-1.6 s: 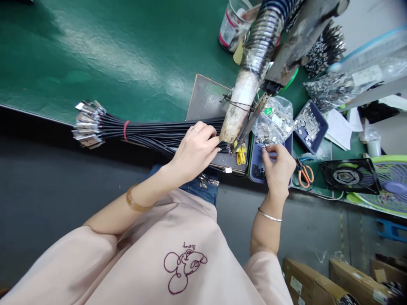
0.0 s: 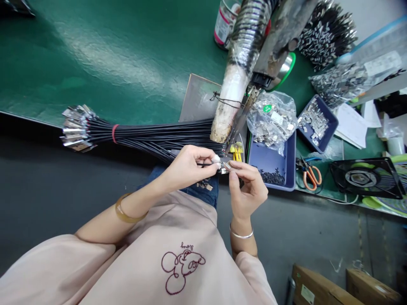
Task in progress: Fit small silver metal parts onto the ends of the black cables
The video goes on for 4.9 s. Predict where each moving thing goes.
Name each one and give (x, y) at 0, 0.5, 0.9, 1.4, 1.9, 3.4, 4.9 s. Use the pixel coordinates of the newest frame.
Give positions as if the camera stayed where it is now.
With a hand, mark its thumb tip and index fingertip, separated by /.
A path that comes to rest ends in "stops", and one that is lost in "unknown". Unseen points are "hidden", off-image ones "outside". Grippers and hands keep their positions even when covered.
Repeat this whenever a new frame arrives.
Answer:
left hand: (218, 167)/(217, 171) (216, 168)/(215, 171) (219, 162)/(215, 170) (218, 158)/(215, 165) (218, 161)/(211, 170) (219, 161)/(219, 168) (212, 168)/(212, 173)
right hand: (232, 173)/(233, 173) (231, 174)/(232, 173) (230, 169)/(231, 170) (227, 166)/(225, 172) (226, 169)/(224, 174) (228, 168)/(228, 171) (235, 170)/(234, 167)

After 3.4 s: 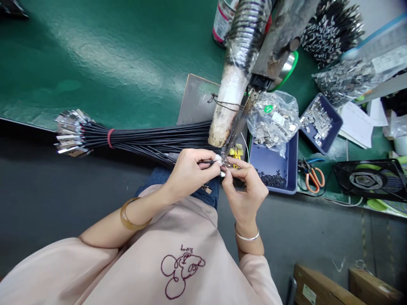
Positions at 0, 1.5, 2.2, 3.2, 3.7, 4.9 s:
thin metal pick tool: hidden (242, 171) (265, 150) (260, 164) (257, 174) hidden
left hand: (217, 165)/(218, 172) (211, 172)/(211, 177) (216, 178)/(220, 182) (214, 171)/(209, 174) (215, 171)/(214, 174) (218, 163)/(217, 169)
right hand: (227, 172)/(227, 175) (234, 174)/(233, 171) (263, 150)/(262, 153) (228, 167)/(224, 173) (244, 173)/(247, 170) (229, 167)/(227, 170)

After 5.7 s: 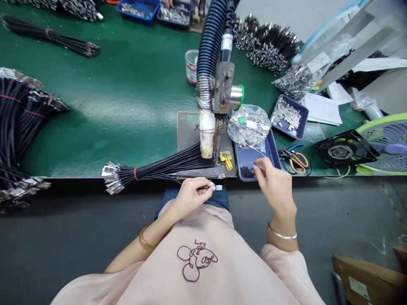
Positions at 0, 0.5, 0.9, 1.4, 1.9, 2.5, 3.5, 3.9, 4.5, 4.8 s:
bundle of black cables with red band: (158, 169) (158, 168) (158, 154) (160, 158) stops
left hand: (212, 187)/(213, 191) (180, 161)/(172, 153) (184, 151)/(179, 146) (205, 170)/(203, 174) (207, 168)/(207, 172) (212, 175)/(212, 179) (213, 177)/(214, 179) (213, 177)/(214, 179) (212, 174)/(215, 173) (213, 174)/(212, 176)
right hand: (254, 166)/(253, 164) (248, 150)/(249, 153) (244, 158)/(247, 161) (244, 160)/(245, 163) (242, 160)/(247, 165) (219, 173)/(218, 174) (218, 177)/(216, 177) (218, 178)/(215, 178) (230, 172)/(226, 170) (221, 178)/(219, 177)

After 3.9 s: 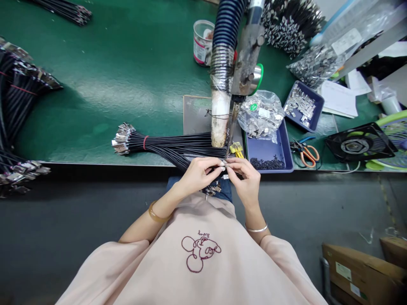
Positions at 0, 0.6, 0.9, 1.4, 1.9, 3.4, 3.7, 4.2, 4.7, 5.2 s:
left hand: (223, 167)/(223, 170) (223, 164)/(225, 163) (223, 164)/(222, 166) (224, 158)/(223, 164) (224, 158)/(225, 161) (222, 159)/(224, 161) (222, 162)/(225, 163) (224, 163)/(224, 163) (224, 160)/(226, 160) (224, 159)/(226, 160)
right hand: (229, 168)/(226, 168) (242, 162)/(238, 161) (232, 169)/(231, 168) (231, 165)/(229, 168) (230, 165)/(226, 166) (231, 162)/(229, 166) stops

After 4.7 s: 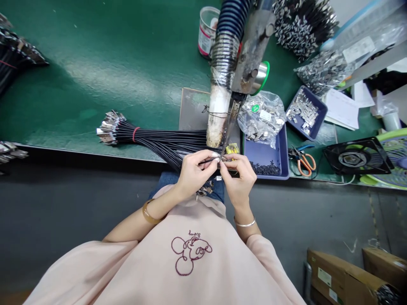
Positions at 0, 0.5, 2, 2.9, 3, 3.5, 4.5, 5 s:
thin metal pick tool: hidden hidden hidden (258, 153) (248, 162) (232, 163) hidden hidden
left hand: (218, 161)/(220, 161) (218, 160)/(221, 161) (212, 172)/(212, 176) (220, 168)/(217, 171) (219, 167)/(217, 170) (217, 168)/(213, 171) (216, 168)/(212, 171) (214, 170)/(212, 174)
right hand: (223, 163)/(222, 166) (225, 163)/(223, 168) (226, 169)/(225, 172) (255, 157)/(256, 160) (244, 163)/(246, 164) (227, 166)/(227, 166) (226, 167)/(224, 166) (224, 169)/(222, 168)

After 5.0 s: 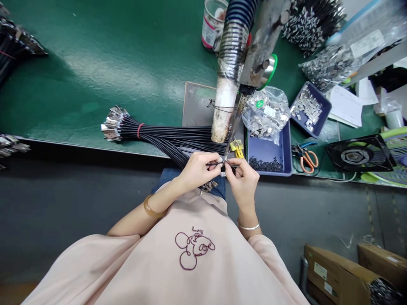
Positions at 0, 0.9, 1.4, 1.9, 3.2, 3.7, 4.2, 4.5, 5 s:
thin metal pick tool: hidden hidden (236, 160) (236, 159) hidden (277, 162) hidden hidden hidden
left hand: (218, 166)/(216, 170) (219, 165)/(218, 168) (220, 167)/(216, 174) (221, 160)/(222, 164) (222, 158)/(220, 164) (218, 178)/(219, 181) (212, 160)/(211, 165) (215, 166)/(220, 167) (221, 161)/(216, 171)
right hand: (228, 165)/(226, 164) (226, 164)/(226, 164) (235, 165)/(236, 166) (230, 161)/(231, 165) (229, 159)/(228, 164) (266, 171)/(270, 163) (260, 138)/(262, 142) (259, 152)/(262, 157) (227, 162)/(226, 163)

